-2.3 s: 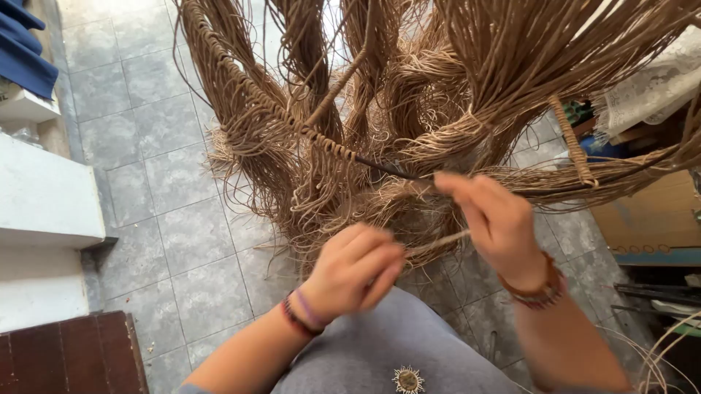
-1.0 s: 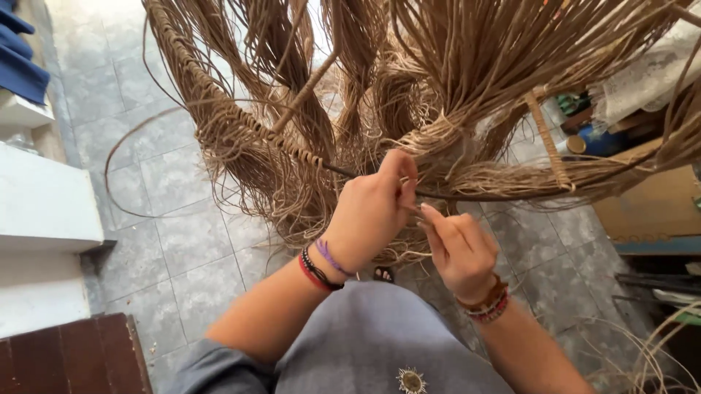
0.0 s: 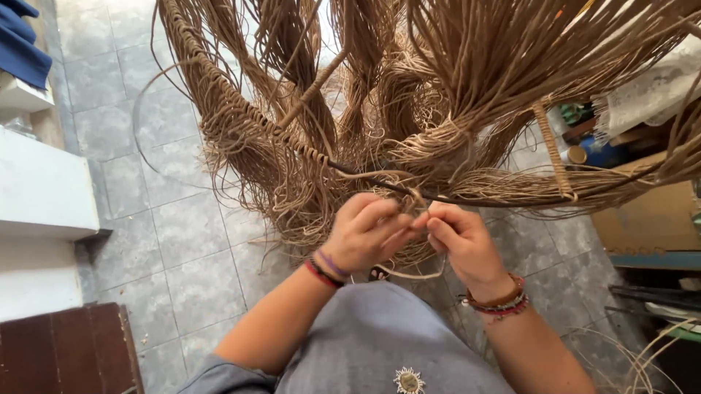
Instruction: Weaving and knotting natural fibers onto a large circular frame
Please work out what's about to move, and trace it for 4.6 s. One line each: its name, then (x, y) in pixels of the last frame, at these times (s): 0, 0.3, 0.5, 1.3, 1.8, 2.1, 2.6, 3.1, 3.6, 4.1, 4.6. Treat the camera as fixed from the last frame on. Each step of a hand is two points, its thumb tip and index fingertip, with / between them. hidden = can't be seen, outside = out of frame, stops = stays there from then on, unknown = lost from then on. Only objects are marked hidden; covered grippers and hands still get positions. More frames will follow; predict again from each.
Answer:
long tan fiber strand: (414, 208) (394, 215) (390, 221) (385, 220) (380, 228) (377, 227) (375, 221) (375, 220) (374, 219) (371, 208) (362, 205)
left hand: (412, 228)/(410, 220) (376, 237)/(368, 252) (383, 259)/(377, 223) (389, 240)/(388, 250) (376, 277)/(367, 285) (379, 263)/(370, 276) (383, 258)/(380, 257) (354, 286)/(344, 293) (377, 245)/(369, 262) (356, 210)/(360, 186) (333, 176)/(353, 204)
right hand: (429, 218)/(424, 229) (398, 230)/(405, 221) (391, 232)/(397, 224) (388, 226)/(388, 216) (385, 226)/(385, 218) (385, 225)/(379, 216) (386, 226)/(379, 221) (385, 221)/(379, 215) (374, 224)/(373, 218) (383, 215)/(385, 216) (375, 218)/(374, 219)

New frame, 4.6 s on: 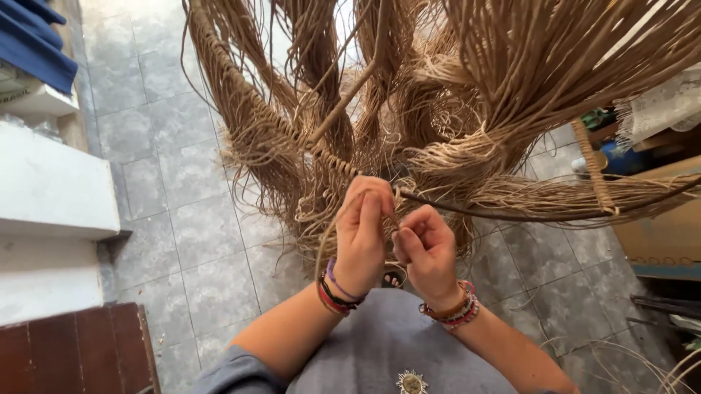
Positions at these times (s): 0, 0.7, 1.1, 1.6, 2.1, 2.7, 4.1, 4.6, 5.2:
long tan fiber strand: (394, 216) (400, 209) (399, 216) (393, 222) (394, 210) (380, 199) hidden hidden hidden
left hand: (370, 189)/(389, 217) (368, 123)/(375, 149) (368, 113)/(375, 141) (340, 218)/(352, 247) (343, 198)/(347, 226) (335, 230)/(349, 250) outside outside outside
right hand: (404, 228)/(403, 229) (411, 237)/(406, 239) (409, 242)/(404, 242) (386, 264)/(393, 262) (405, 211)/(412, 194) (393, 194)/(413, 204) outside outside outside

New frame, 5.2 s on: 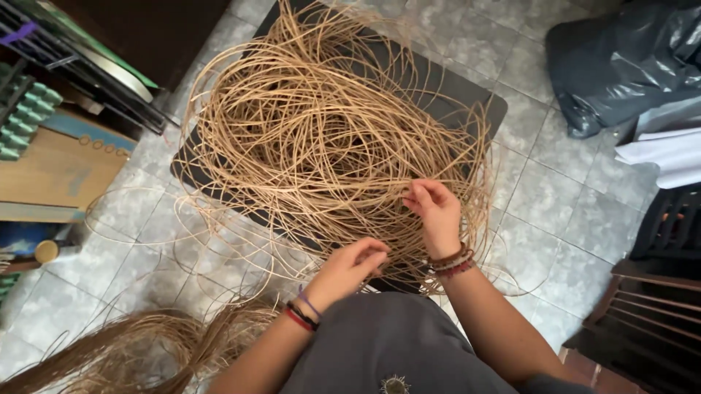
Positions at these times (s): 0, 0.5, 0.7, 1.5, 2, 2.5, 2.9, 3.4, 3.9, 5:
long tan fiber strand: (406, 190) (445, 223) (445, 231) (423, 218) (439, 240) (398, 268) (386, 282) (392, 261) (400, 267) outside
left hand: (383, 257)/(388, 251) (406, 191)/(427, 190) (431, 198)/(456, 200) (428, 229)/(442, 226) (439, 288)/(443, 229) (399, 286)/(404, 257) (396, 295)/(397, 317) (409, 265)/(430, 267) (419, 274)/(430, 246) outside
right hand: (417, 186)/(416, 180) (451, 240)/(448, 230) (440, 266)/(442, 257) (416, 249)/(410, 239) (443, 240)/(435, 255) (416, 274)/(404, 280) (395, 279)/(375, 280) (399, 326)/(388, 321) (427, 333)/(432, 335) outside

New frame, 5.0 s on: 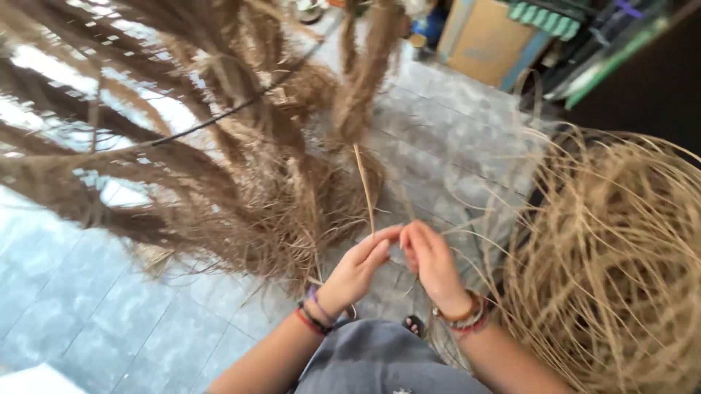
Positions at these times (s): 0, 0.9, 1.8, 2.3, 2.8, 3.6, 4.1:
long tan fiber strand: (372, 224) (282, 175) (269, 170) (263, 187) (248, 203) (234, 204) (239, 194)
left hand: (388, 243)/(403, 231) (281, 170)/(314, 175) (218, 228)/(226, 216) (240, 219)/(243, 202) (232, 227)/(233, 227) (183, 227)/(194, 225) (170, 217)/(184, 210)
right hand: (415, 226)/(403, 246) (340, 214)/(332, 226) (332, 141)/(330, 147) (287, 170)/(293, 170) (269, 189)/(275, 187) (279, 187)/(296, 196) (298, 175)/(303, 185)

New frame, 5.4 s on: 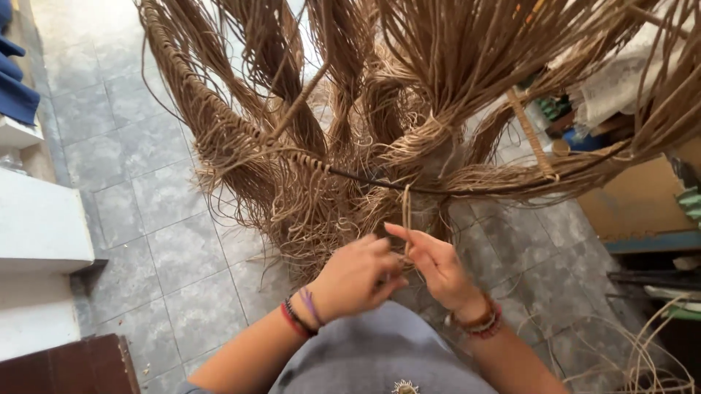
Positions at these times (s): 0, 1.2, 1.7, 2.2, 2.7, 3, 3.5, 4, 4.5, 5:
long tan fiber strand: (406, 224) (400, 233) (405, 230) (400, 224) (386, 233) (386, 230) (384, 231) (371, 223) (364, 211) (364, 205)
left hand: (404, 285)/(391, 278) (382, 267)/(373, 250) (410, 264)/(421, 231) (414, 250)/(407, 261) (360, 265)/(354, 267) (374, 281)/(365, 275) (387, 275)/(378, 271) (355, 259)/(356, 223) (291, 155)/(320, 197) (269, 110)/(298, 153)
right hand: (416, 249)/(393, 231) (407, 226)/(399, 236) (413, 227)/(412, 229) (407, 222)/(405, 220) (399, 228)/(393, 223) (398, 225)/(391, 219) (395, 226)/(387, 220) (388, 221)/(380, 218) (380, 214)/(376, 214) (383, 231)/(371, 228)

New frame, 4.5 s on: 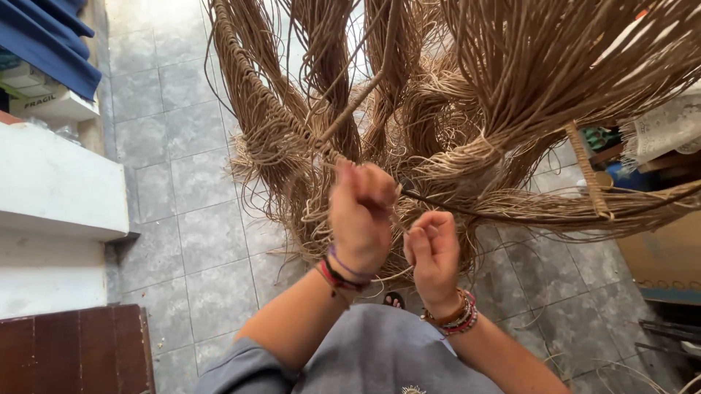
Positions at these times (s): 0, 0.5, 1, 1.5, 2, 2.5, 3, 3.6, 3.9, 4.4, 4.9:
long tan fiber strand: (402, 224) (403, 218) (399, 213) (389, 224) (386, 219) (366, 211) (364, 202) hidden hidden hidden hidden
left hand: (339, 161)/(362, 205) (324, 115)/(347, 159) (326, 93)/(350, 135) (330, 217)/(337, 259) (338, 222)/(343, 259) (371, 246)/(369, 252) (343, 246)/(375, 233) outside outside outside outside
right hand: (416, 229)/(412, 228) (415, 246)/(404, 241) (407, 249)/(398, 253) (382, 280)/(386, 281) (398, 207)/(408, 212) (381, 195)/(412, 214) (375, 189)/(378, 183) outside outside outside outside

